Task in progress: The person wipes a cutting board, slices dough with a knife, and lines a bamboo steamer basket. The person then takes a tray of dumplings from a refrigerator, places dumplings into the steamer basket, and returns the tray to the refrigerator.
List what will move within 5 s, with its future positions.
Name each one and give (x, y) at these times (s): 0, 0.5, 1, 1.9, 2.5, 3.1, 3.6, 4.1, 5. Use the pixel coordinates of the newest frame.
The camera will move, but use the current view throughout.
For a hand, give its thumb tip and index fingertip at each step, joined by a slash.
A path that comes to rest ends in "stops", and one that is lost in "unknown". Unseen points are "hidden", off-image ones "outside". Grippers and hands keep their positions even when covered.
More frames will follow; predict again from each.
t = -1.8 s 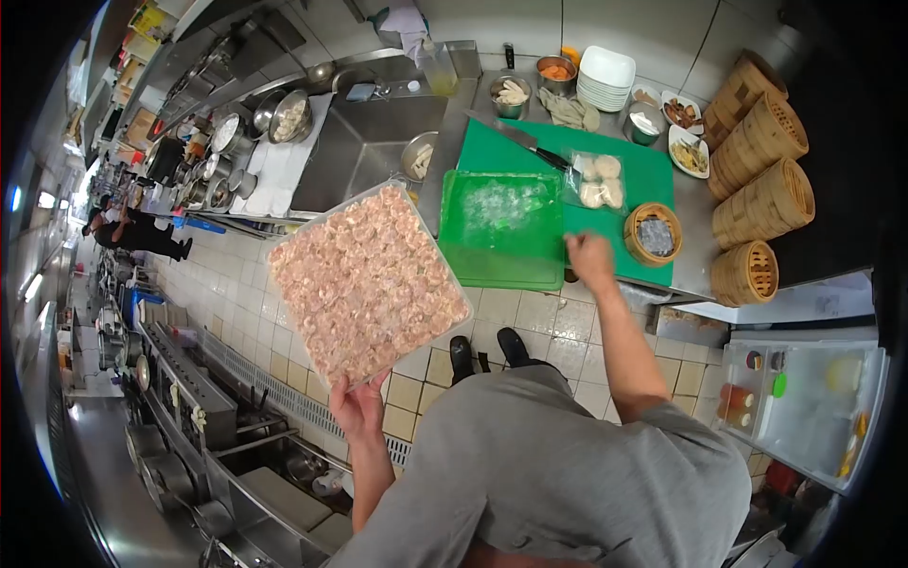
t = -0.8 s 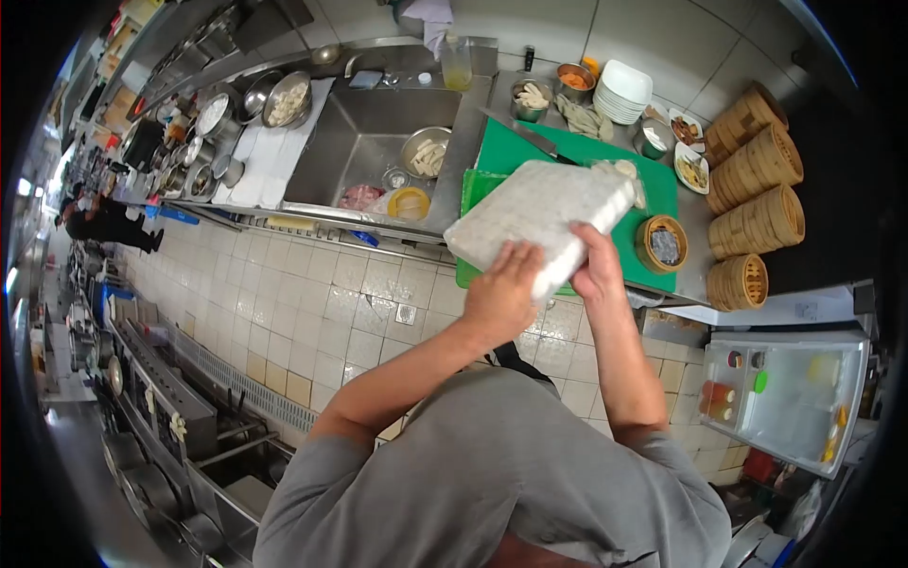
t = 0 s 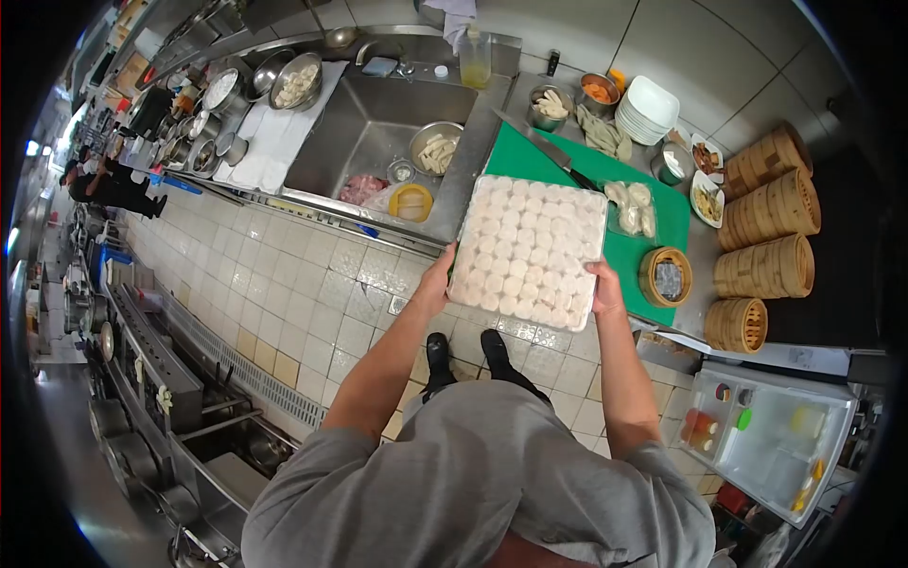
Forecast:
clear plastic tray: (529, 251) (533, 240) (531, 239) (532, 240) (531, 238) (533, 240) (539, 238) (530, 226) (537, 327)
left hand: (455, 250)/(459, 243) (468, 250)/(461, 241) (463, 249)/(462, 239) (462, 250)/(464, 241) (457, 244)/(467, 242) (474, 252)/(464, 243) (479, 225)/(461, 237) (450, 223)/(467, 242) (428, 327)/(450, 298)
right hand: (589, 265)/(580, 234) (573, 257)/(586, 254) (580, 250)/(579, 257) (584, 234)/(581, 243) (581, 228)/(573, 222) (573, 232)/(585, 230) (575, 229)/(586, 226) (567, 209)/(568, 199) (574, 388)/(590, 350)

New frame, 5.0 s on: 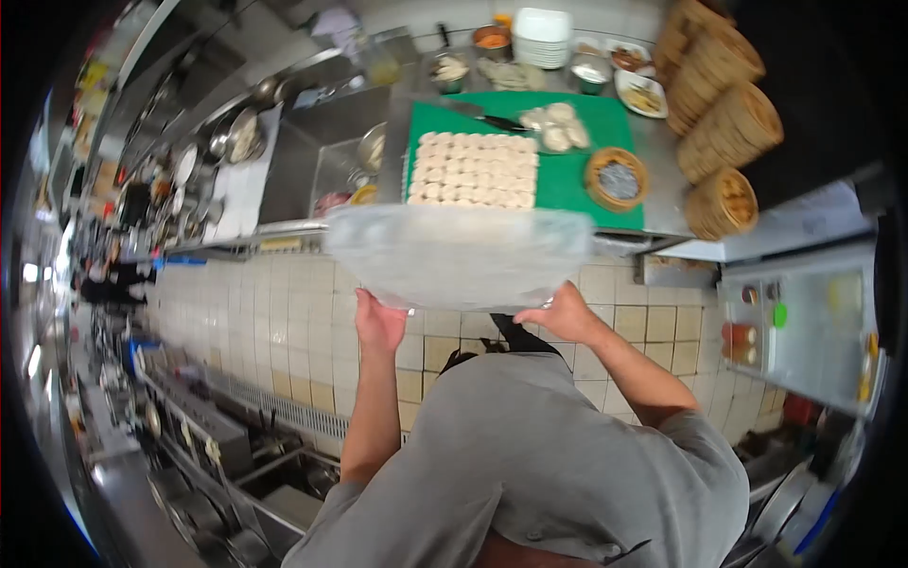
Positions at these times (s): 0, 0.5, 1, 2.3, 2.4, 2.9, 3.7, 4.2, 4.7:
clear plastic tray: (458, 257) (790, 319) (805, 234) hidden hidden hidden hidden hidden hidden
plastic bag of white buns: (555, 126) (555, 126) (555, 126) (555, 126) (555, 126) (543, 103) stops
left hand: (358, 285)/(380, 258) (508, 321)/(509, 301) (595, 337)/(584, 327) (444, 351)/(434, 345) (428, 319)/(418, 311) (411, 246)/(392, 246) (410, 235)/(397, 212) (411, 230)/(410, 232) (411, 211)/(411, 219)
right hand: (520, 308)/(525, 265) (758, 375)/(757, 353) (795, 255)/(785, 245) (684, 278)/(681, 285) (630, 280)/(630, 284) (556, 125)/(551, 114) (541, 238)/(543, 234) (454, 216)/(446, 199) (430, 203)/(408, 199)

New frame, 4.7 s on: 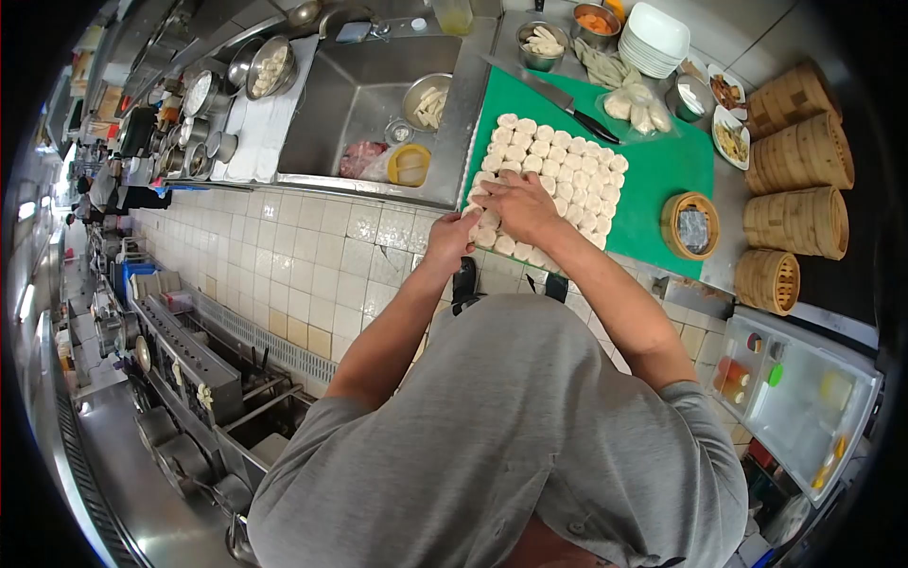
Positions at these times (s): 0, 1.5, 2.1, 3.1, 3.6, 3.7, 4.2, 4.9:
small cluster of dumplings: (482, 224) (491, 190) hidden (671, 255) (702, 231) (703, 227) (708, 242) (703, 236)
left hand: (478, 208)/(473, 214) (469, 184)/(469, 171) (558, 185)/(562, 186) (679, 270)/(691, 243) (704, 238)/(707, 219) (706, 235)/(711, 215) (723, 241)/(722, 230) (703, 249)/(708, 233)
right hand: (505, 208)/(479, 195) (542, 215)/(538, 207) (581, 189)/(580, 175) (688, 280)/(692, 254) (724, 247)/(731, 236) (719, 238)/(727, 230) (710, 263)/(720, 240) (714, 250)/(725, 244)

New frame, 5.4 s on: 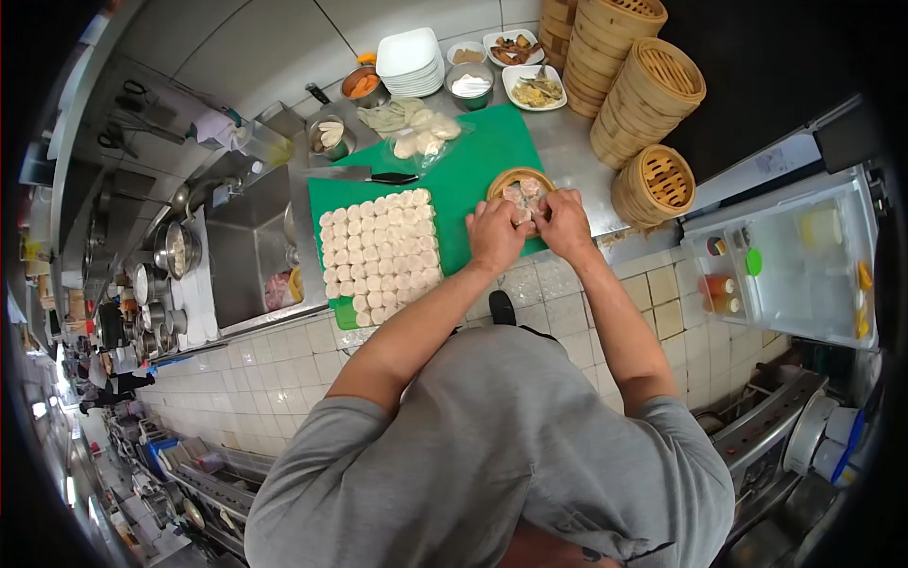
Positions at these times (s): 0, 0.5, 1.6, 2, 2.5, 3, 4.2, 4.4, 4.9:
green plastic tray: (382, 260) (382, 260) (394, 256) (401, 270) (402, 292) (462, 328) (713, 173) (697, 151) (693, 134)
large slab of dumplings: (382, 256) (382, 256) (382, 256) (390, 271) (394, 293) (466, 326) (726, 168) (708, 147) (707, 135)
left hand: (526, 224)/(514, 218) (497, 247)/(490, 236) (343, 315)/(339, 303) (350, 334)/(350, 318) (327, 299)/(352, 298) (390, 352)/(411, 334) (703, 141)/(699, 153) (685, 121)/(669, 133) (693, 109)/(675, 109)
right hand: (541, 213)/(546, 204) (525, 221)/(537, 218) (492, 229)/(508, 204) (453, 277)/(449, 280) (427, 317)/(454, 307) (523, 367)/(535, 346) (764, 196)/(759, 193) (748, 157)/(741, 157) (739, 118)/(728, 115)

